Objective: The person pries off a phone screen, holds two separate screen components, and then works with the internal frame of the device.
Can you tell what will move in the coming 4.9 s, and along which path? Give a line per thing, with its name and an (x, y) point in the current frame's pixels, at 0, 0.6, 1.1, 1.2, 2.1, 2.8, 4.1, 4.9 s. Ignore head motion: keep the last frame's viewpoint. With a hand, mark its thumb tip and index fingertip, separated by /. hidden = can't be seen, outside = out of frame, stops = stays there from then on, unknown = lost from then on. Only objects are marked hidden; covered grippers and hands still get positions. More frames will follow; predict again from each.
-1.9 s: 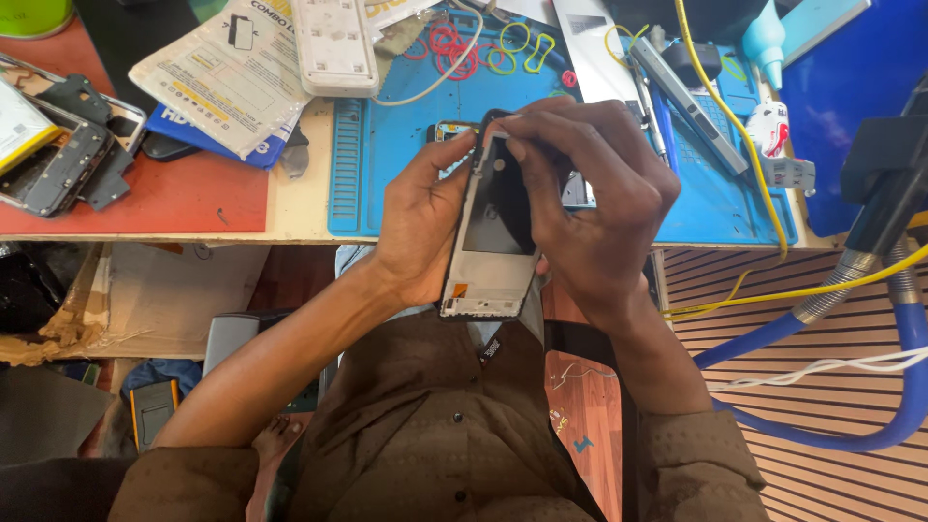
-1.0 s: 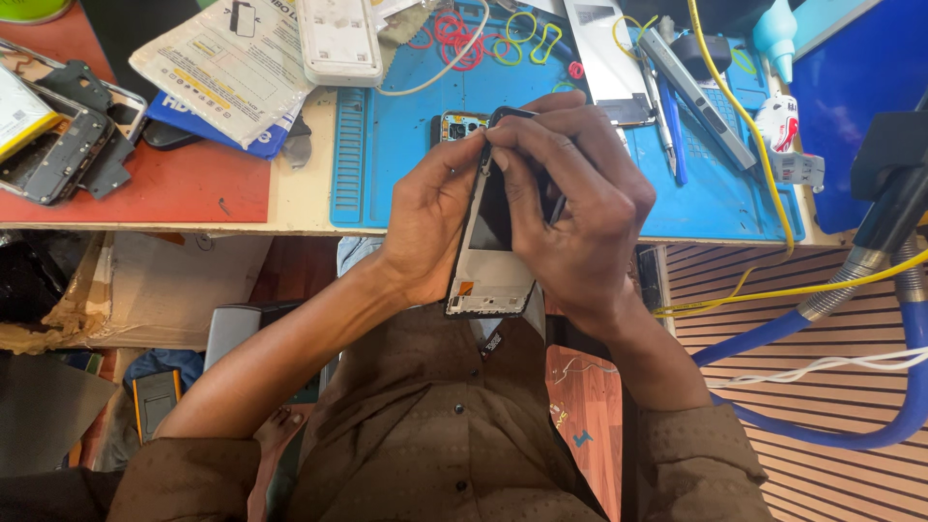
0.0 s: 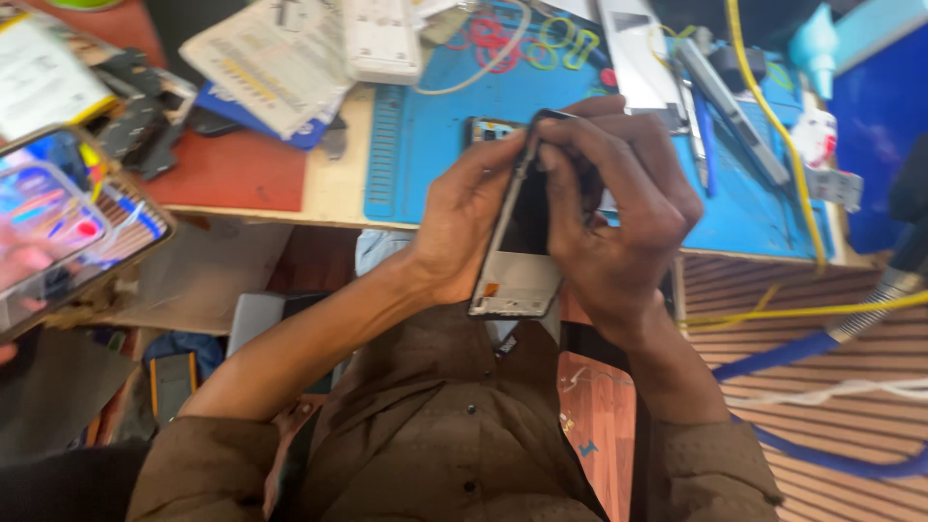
phone internal frame with black and silver plate: (531, 218) (514, 208) (517, 185) (512, 187) (548, 183) (535, 183) (532, 171) (532, 185)
left hand: (505, 136)/(568, 148) (484, 117)/(555, 130) (482, 104)/(547, 108) (478, 99)/(545, 104) (499, 119)/(555, 105) (489, 122)/(554, 104) (480, 112)/(539, 107) (492, 119)/(555, 100)
right hand: (549, 141)/(554, 119) (505, 175)/(503, 156) (503, 156)/(503, 150) (501, 156)/(501, 142) (549, 144)/(554, 126) (553, 106)/(554, 92) (514, 165)/(515, 152) (546, 109)/(552, 91)

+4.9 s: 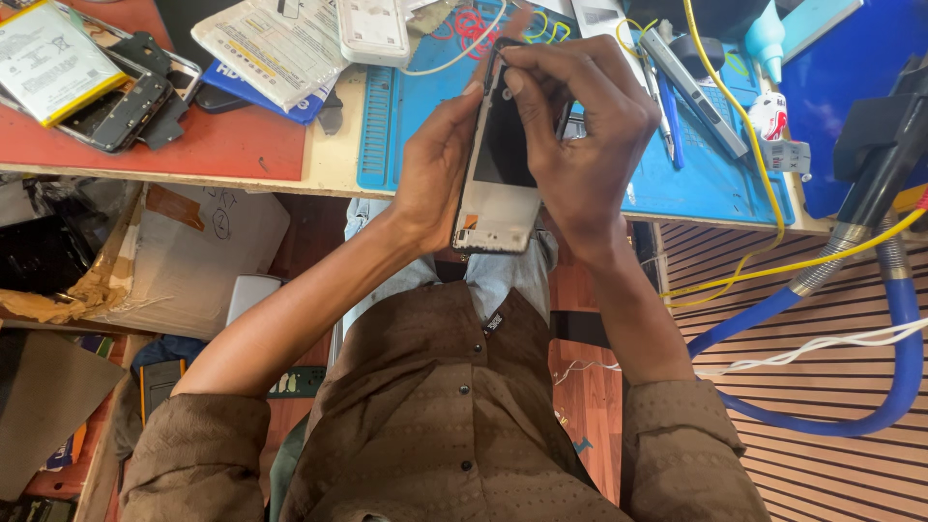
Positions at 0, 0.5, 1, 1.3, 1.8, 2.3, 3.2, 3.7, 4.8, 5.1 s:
left hand: (467, 86)/(526, 69) (490, 96)/(488, 85) (442, 73)/(519, 46) (463, 85)/(527, 56) (462, 88)/(514, 71) (457, 80)/(512, 39) (466, 79)/(520, 47) (463, 82)/(518, 51) (459, 78)/(515, 37) (457, 88)/(511, 69)
right hand: (516, 69)/(520, 49) (506, 94)/(510, 77) (516, 80)/(522, 67) (514, 78)/(517, 62) (510, 79)/(516, 64) (486, 134)/(486, 115) (503, 80)/(507, 61) (503, 82)/(505, 75) (491, 115)/(494, 97) (490, 116)/(493, 99)

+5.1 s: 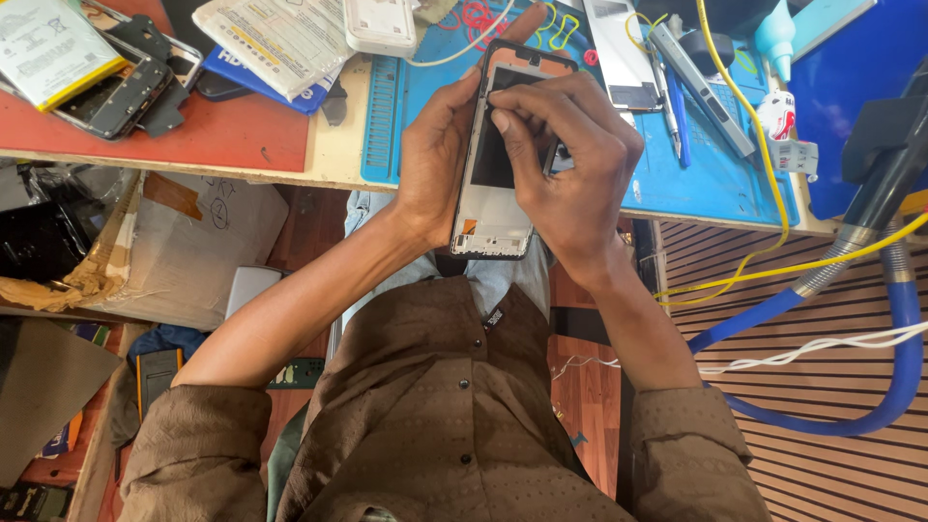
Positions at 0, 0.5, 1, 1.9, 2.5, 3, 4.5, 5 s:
left hand: (464, 80)/(521, 62) (473, 75)/(528, 37) (472, 79)/(531, 60) (472, 76)/(529, 41) (461, 62)/(525, 59) (471, 75)/(524, 90) (472, 69)/(534, 38) (468, 64)/(529, 27)
right hand: (498, 111)/(503, 93) (510, 106)/(510, 91) (517, 68)/(523, 55) (506, 120)/(504, 103) (503, 128)/(503, 115) (517, 67)/(523, 52) (490, 168)/(486, 148) (490, 177)/(484, 159)

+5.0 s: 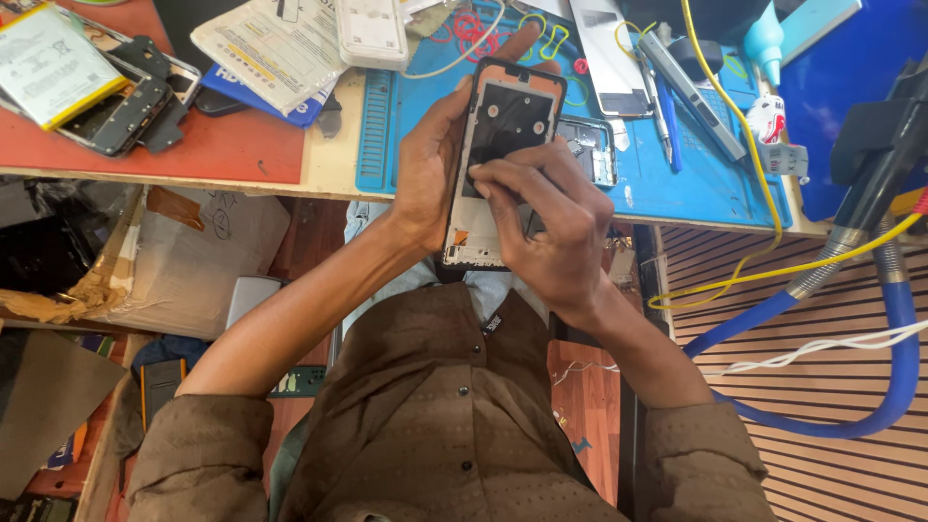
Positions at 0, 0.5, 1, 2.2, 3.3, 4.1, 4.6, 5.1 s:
phone internal frame with black and silver plate: (505, 164) (504, 163) (503, 167) (500, 166) (500, 162) (497, 152) (510, 131) (522, 137)
left hand: (464, 78)/(524, 41) (464, 78)/(522, 46) (462, 78)/(522, 41) (457, 75)/(521, 39) (452, 81)/(524, 65) (432, 79)/(531, 92) (446, 92)/(543, 95) (461, 103)/(526, 115)
right hand: (488, 188)/(481, 171) (486, 175)/(484, 159) (483, 185)/(478, 169) (482, 202)/(473, 183) (477, 187)/(472, 170) (479, 204)/(482, 203) (513, 142)/(518, 125) (504, 146)/(505, 132)

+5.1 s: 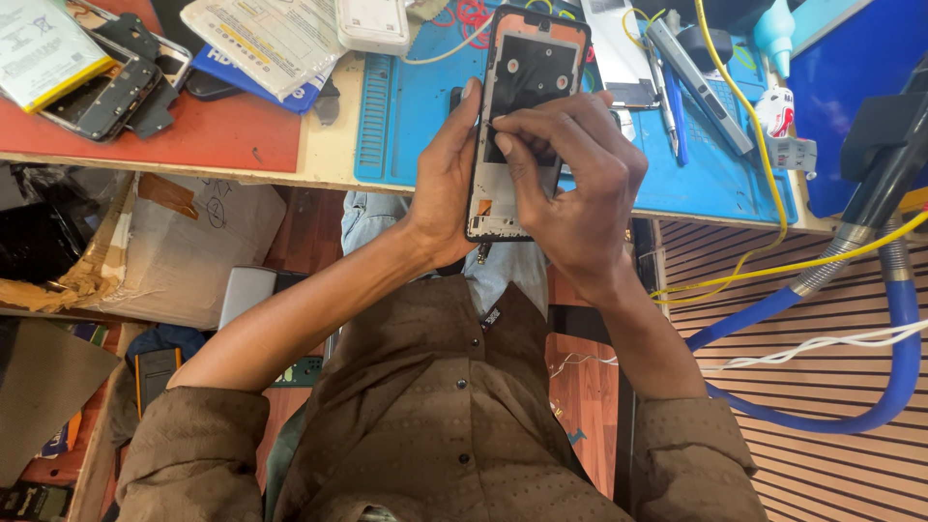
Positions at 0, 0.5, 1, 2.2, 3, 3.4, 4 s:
phone internal frame with black and silver plate: (525, 126) (520, 124) (511, 119) stops
left hand: (461, 90)/(528, 104) (459, 78)/(549, 82) (446, 67)/(554, 57) (449, 83)/(543, 71) (453, 71)/(563, 76) (452, 83)/(517, 86) (455, 68)/(534, 73)
right hand: (506, 135)/(507, 120) (494, 146)/(492, 129) (500, 190)/(489, 178) (483, 163)/(477, 148) (498, 150)/(497, 133) (487, 148)/(491, 131) (485, 152)/(484, 133)

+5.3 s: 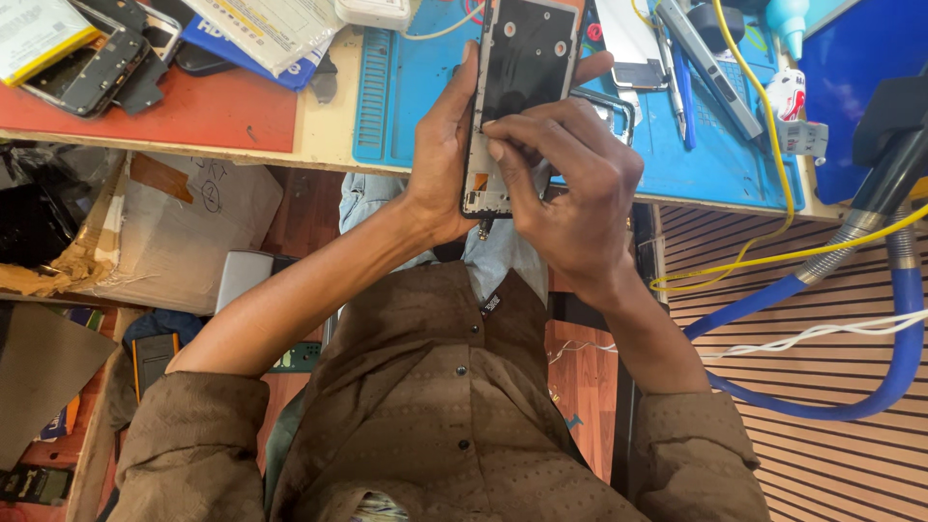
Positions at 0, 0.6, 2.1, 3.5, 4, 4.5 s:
phone internal frame with black and silver plate: (522, 99) (522, 99) (574, 102) (577, 121) stops
left hand: (456, 57)/(558, 52) (460, 58)/(567, 59) (503, 62)/(569, 70) (489, 63)/(579, 80) (499, 70)/(579, 83) (504, 69)/(583, 78)
right hand: (495, 141)/(496, 125) (493, 138)/(494, 122) (589, 108)/(605, 104) (503, 126)/(505, 108) (497, 135)/(499, 116) (502, 127)/(502, 112)

